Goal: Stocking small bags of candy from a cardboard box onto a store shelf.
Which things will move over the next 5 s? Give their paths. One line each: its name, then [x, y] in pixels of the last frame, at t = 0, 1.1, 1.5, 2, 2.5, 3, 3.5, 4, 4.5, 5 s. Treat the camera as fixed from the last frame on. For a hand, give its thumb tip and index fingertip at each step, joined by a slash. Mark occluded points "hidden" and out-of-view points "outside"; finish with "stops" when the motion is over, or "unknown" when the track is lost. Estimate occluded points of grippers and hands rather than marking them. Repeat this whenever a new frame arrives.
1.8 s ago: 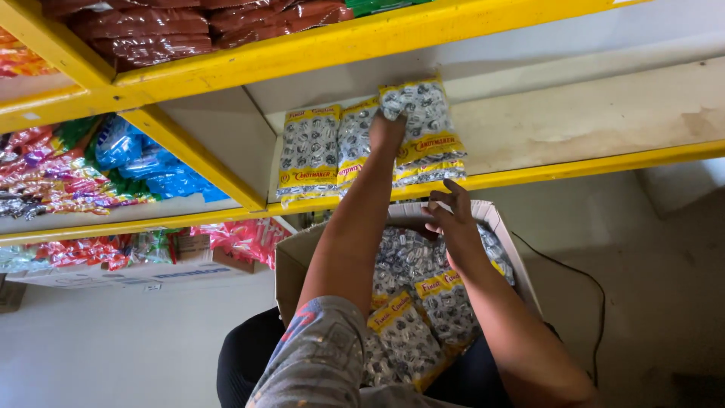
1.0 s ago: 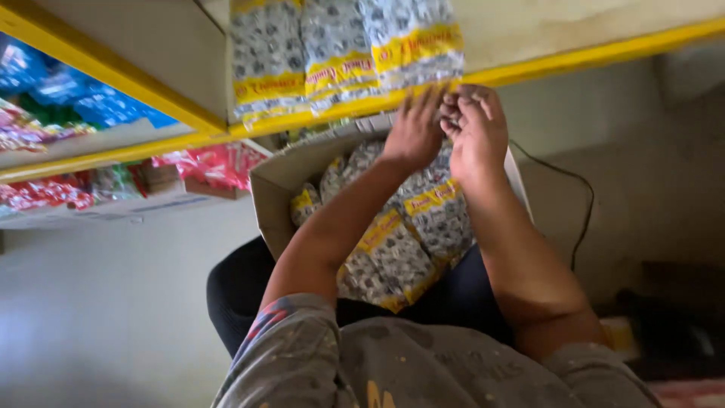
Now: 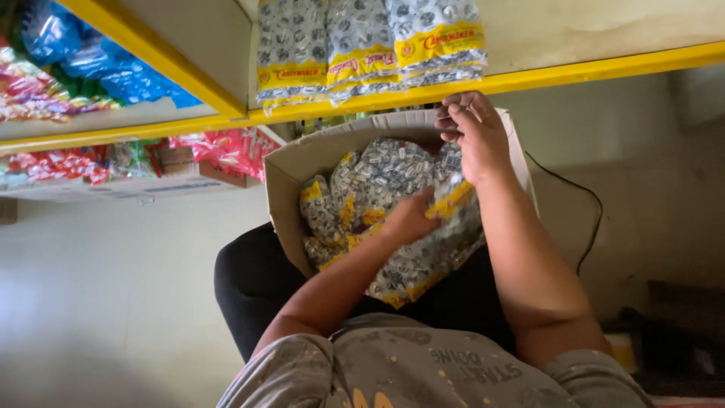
silver candy bag with yellow ends: [453, 215] [388, 161] [337, 36] outside outside outside stops
silver candy bag with yellow ends: [406, 270] [406, 270] [406, 270] [406, 270] [406, 270] [406, 270] [404, 218] [357, 124] [361, 132] [275, 121]
left hand: [441, 223]/[431, 194] [385, 164]/[378, 138] [325, 11]/outside outside [404, 2]/outside [386, 178]/[387, 166] [401, 214]/[395, 203] [363, 148]/[356, 133] [371, 155]/[360, 137] [283, 124]/[271, 104]
right hand: [456, 108]/[456, 107] [408, 141]/[412, 108] [434, 109]/[447, 77] [409, 118]/[429, 72] [399, 142]/[395, 108] [394, 153]/[393, 121] [394, 149]/[394, 118] [395, 148]/[379, 106] [378, 136]/[376, 104] [382, 159]/[382, 122]

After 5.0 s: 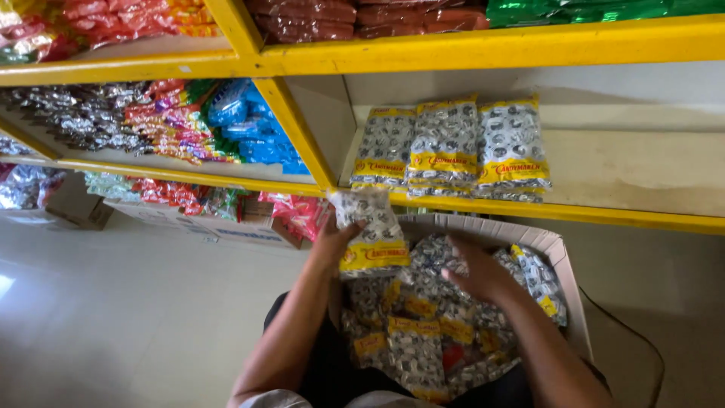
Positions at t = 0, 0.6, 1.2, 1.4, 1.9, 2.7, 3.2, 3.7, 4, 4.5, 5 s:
silver candy bag with yellow ends: [511, 144] [511, 144] [511, 144] [518, 138] [527, 132] [721, 150] outside outside stops
silver candy bag with yellow ends: [445, 138] [445, 138] [445, 138] [449, 136] [459, 130] [619, 144] outside outside stops
silver candy bag with yellow ends: [369, 232] [384, 125] [385, 134] [386, 136] [395, 131] [521, 143] outside outside stops
silver candy bag with yellow ends: [384, 145] [384, 145] [384, 145] [374, 165] [397, 159] [527, 189] outside outside hidden hidden hidden
silver candy bag with yellow ends: [441, 185] [441, 185] [441, 185] [443, 183] [451, 177] [602, 200] outside outside hidden hidden hidden
silver candy bag with yellow ends: [416, 357] [416, 357] [416, 357] [416, 357] [416, 357] [416, 357] [416, 357] [416, 357] [416, 357] [416, 357] [447, 329]
left hand: [362, 222]/[355, 202] [380, 123]/[363, 118] [366, 123]/[372, 137] [364, 134]/[372, 142] [376, 132]/[380, 128] [503, 141]/[494, 133] [719, 156]/[691, 142] [671, 185]/[661, 162] [612, 238]/[629, 206] [436, 253]/[438, 236] [429, 307]/[430, 293]
right hand: [444, 274]/[449, 238] [439, 281]/[441, 248] [443, 289]/[443, 254] [451, 298]/[451, 262] [482, 333]/[485, 286] [472, 366]/[452, 318] unknown

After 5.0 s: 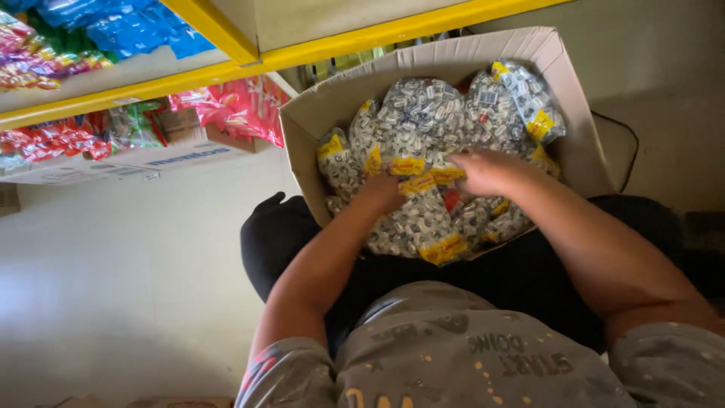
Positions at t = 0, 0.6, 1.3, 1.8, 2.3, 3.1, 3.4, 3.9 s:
silver candy bag with yellow ends: [428, 218] [445, 220] [412, 149] [359, 107] [401, 109] hidden hidden hidden
left hand: [405, 200]/[404, 184] [439, 213]/[441, 188] [386, 129]/[412, 131] [339, 105]/[352, 92] [364, 123]/[378, 115] [389, 174]/[388, 165] [387, 172]/[384, 164] [406, 157]/[405, 147]
right hand: [462, 186]/[450, 159] [464, 158]/[464, 129] [417, 157]/[427, 139] [469, 111]/[434, 104] [426, 126]/[433, 119] unknown

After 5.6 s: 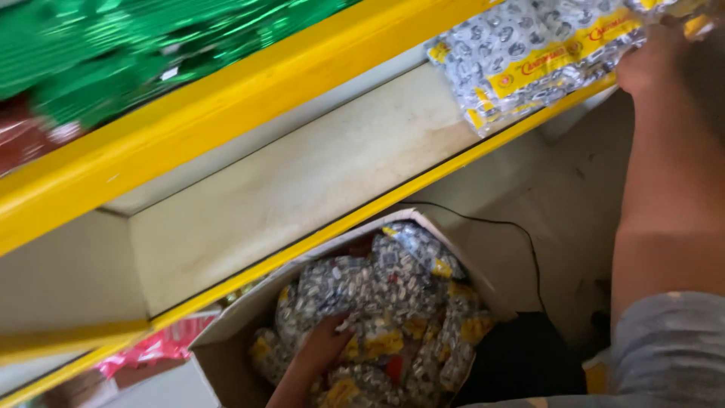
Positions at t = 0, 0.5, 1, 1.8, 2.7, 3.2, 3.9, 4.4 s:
silver candy bag with yellow ends: [402, 289] [402, 289] [392, 285] [327, 276] [337, 322] [297, 314] [340, 360] [370, 354]
left hand: [353, 329]/[346, 313] [327, 305]/[319, 285] [319, 320]/[311, 298] [311, 310]/[337, 295] [341, 320]/[338, 295] [268, 306]/[289, 280] [238, 332]/[303, 300] [382, 364]/[376, 329]

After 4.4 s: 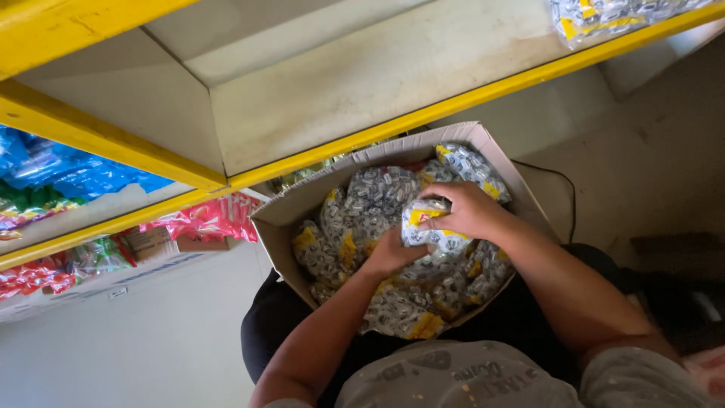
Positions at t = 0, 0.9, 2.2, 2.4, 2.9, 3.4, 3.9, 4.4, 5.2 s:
silver candy bag with yellow ends: [433, 227] [383, 175] [689, 33] outside outside outside hidden hidden hidden
left hand: [432, 251]/[427, 226] [323, 197]/[351, 172] [362, 191]/[364, 189] [367, 194]/[364, 193] [370, 200]/[365, 199] [374, 195]/[368, 191] [355, 164]/[355, 161] [358, 165]/[357, 160] [357, 170]/[356, 157]
right hand: [421, 230]/[424, 198] [444, 187]/[422, 174] [694, 91]/[696, 35] outside outside outside [442, 134]/[440, 130] [400, 183]/[403, 181] [401, 242]/[397, 223]

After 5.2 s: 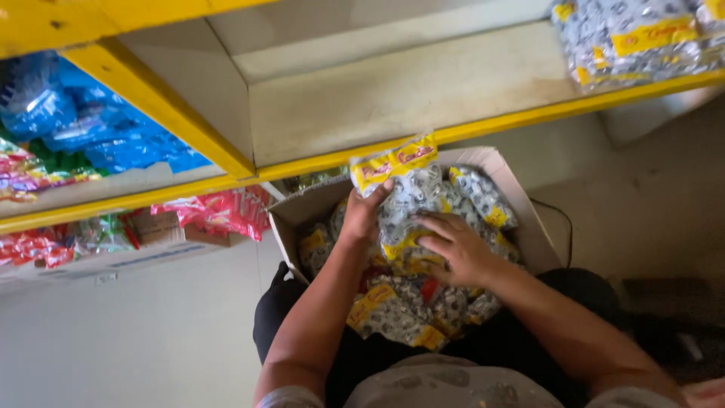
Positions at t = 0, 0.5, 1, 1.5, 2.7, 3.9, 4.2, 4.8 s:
silver candy bag with yellow ends: [406, 204] [402, 188] [422, 193] [425, 197] [666, 4] hidden hidden hidden
silver candy bag with yellow ends: [423, 255] [423, 255] [423, 255] [423, 255] [423, 255] [423, 255] [410, 228] [427, 222]
left hand: [391, 186]/[390, 173] [377, 181]/[381, 166] [389, 192]/[386, 173] [373, 188]/[382, 176] [395, 215]/[398, 211] [383, 194]/[388, 191] [391, 200]/[391, 192] [428, 231]/[418, 209]
right hand: [425, 260]/[425, 241] [442, 224]/[425, 225] [449, 216]/[438, 191] [454, 216]/[442, 196] [686, 31]/[678, 30] [422, 271]/[431, 272] [421, 245]/[426, 237] [444, 211]/[454, 195]

